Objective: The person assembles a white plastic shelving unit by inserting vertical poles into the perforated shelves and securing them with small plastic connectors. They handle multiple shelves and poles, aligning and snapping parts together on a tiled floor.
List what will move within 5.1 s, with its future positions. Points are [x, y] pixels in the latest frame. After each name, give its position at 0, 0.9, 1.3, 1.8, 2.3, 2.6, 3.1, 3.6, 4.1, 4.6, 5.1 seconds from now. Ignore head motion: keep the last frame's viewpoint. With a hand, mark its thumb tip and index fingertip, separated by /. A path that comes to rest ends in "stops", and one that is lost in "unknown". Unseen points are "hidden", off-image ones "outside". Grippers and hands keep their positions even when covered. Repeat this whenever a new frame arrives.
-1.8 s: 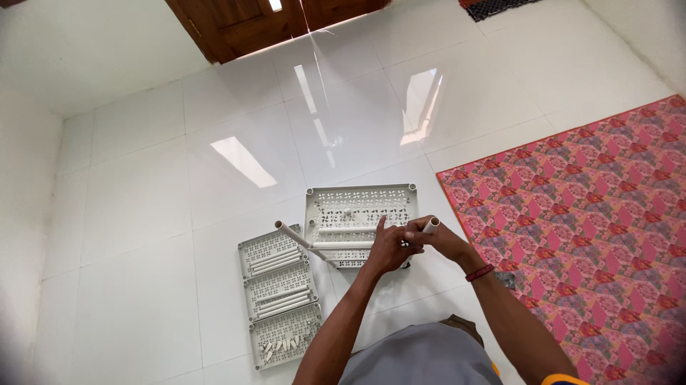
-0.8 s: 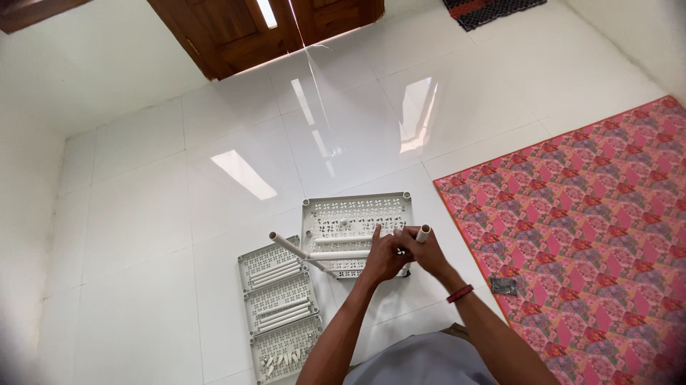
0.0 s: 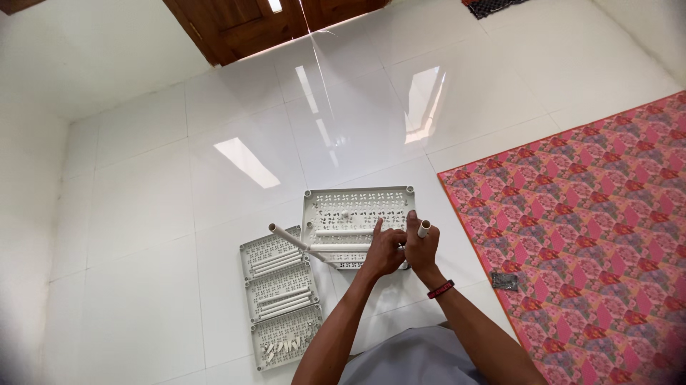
white plastic shelving unit: [357, 225] [359, 227] [356, 226] [357, 227] [357, 230] [354, 226] [355, 227] [366, 224] [374, 221] [379, 229] [379, 238]
white plastic pole: [421, 233] [423, 237] [420, 234] [424, 235] [421, 237] [417, 234] [418, 235] [411, 260] [353, 270] [309, 247] [306, 249]
left hand: [406, 250]/[410, 246] [408, 250]/[414, 244] [415, 252]/[412, 246] [410, 252]/[412, 247] [410, 253]/[413, 247] [406, 253]/[406, 241] [364, 257]/[352, 253] [366, 250]/[360, 240] [351, 238]/[352, 220] [348, 219]/[355, 203] [350, 225]/[355, 210]
right hand: [411, 214]/[412, 239] [415, 218]/[413, 243] [399, 245]/[410, 254] [407, 220]/[406, 241] [403, 226]/[411, 240] [450, 227]/[432, 213] [398, 193]/[395, 184] [419, 209]/[419, 201] [411, 232]/[415, 227] [386, 271]/[389, 262] [382, 284]/[384, 281]

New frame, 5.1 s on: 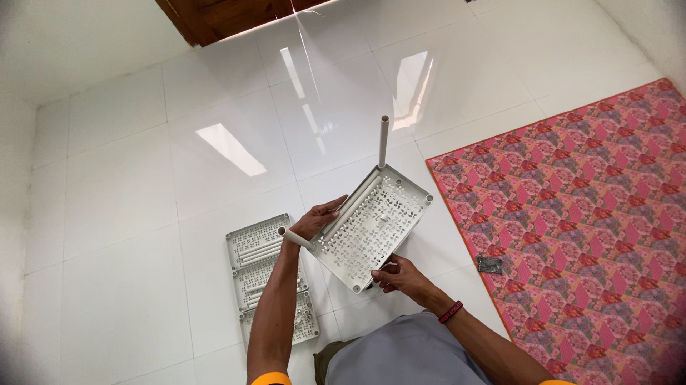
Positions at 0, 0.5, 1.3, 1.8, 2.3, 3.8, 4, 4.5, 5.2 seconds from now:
white plastic shelving unit: [370, 226] [369, 228] [368, 224] [376, 214] [382, 215] [381, 215] [381, 215] [389, 208] [385, 210]
white plastic pole: [296, 238] [298, 241] [299, 230] [300, 188] [311, 185] stops
white plastic pole: [353, 210] [353, 210] [353, 210] [353, 210] [353, 210] [343, 210] [332, 211] [270, 255] [285, 253]
left hand: [340, 213]/[345, 197] [328, 213]/[332, 204] [330, 255]/[317, 244] [323, 224]/[318, 211] [328, 222]/[324, 208] [335, 238]/[328, 229] [334, 239]/[327, 231] [339, 249]/[332, 235] [341, 256]/[335, 241]
right hand: [373, 272]/[375, 268] [380, 266]/[391, 279] [421, 184]/[414, 177] [437, 193]/[435, 183] [442, 199]/[440, 189] [385, 198]/[381, 193] [386, 195]/[381, 188] [355, 226]/[353, 216] [338, 243]/[338, 235]

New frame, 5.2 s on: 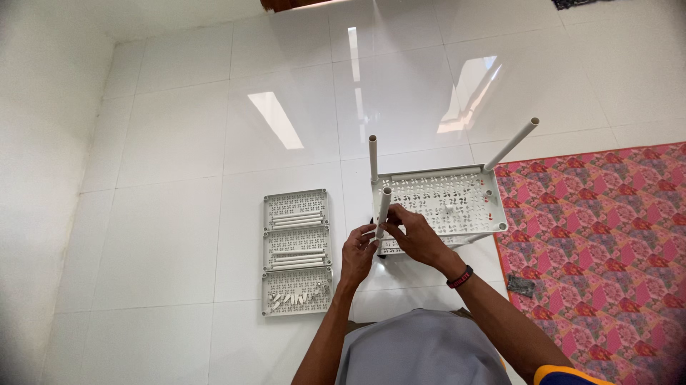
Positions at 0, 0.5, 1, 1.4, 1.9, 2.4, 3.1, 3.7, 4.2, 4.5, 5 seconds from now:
white plastic pole: [383, 213] [381, 219] [376, 232] [372, 219] [374, 230] [378, 221] [375, 221] [371, 229] [373, 224] stops
left hand: [377, 241]/[373, 226] [381, 242]/[375, 227] [382, 241]/[382, 231] [385, 242]/[380, 232] [382, 240]/[382, 231] [379, 242]/[381, 232] [380, 240]/[383, 235] stops
right hand: [384, 227]/[385, 219] [384, 229]/[385, 224] [367, 244]/[368, 226] [355, 214]/[376, 230] [353, 233]/[370, 237] [361, 207]/[377, 229] [356, 213]/[378, 232] [362, 233]/[382, 232] [366, 202]/[379, 228] [362, 209]/[379, 228] [358, 224]/[384, 237]

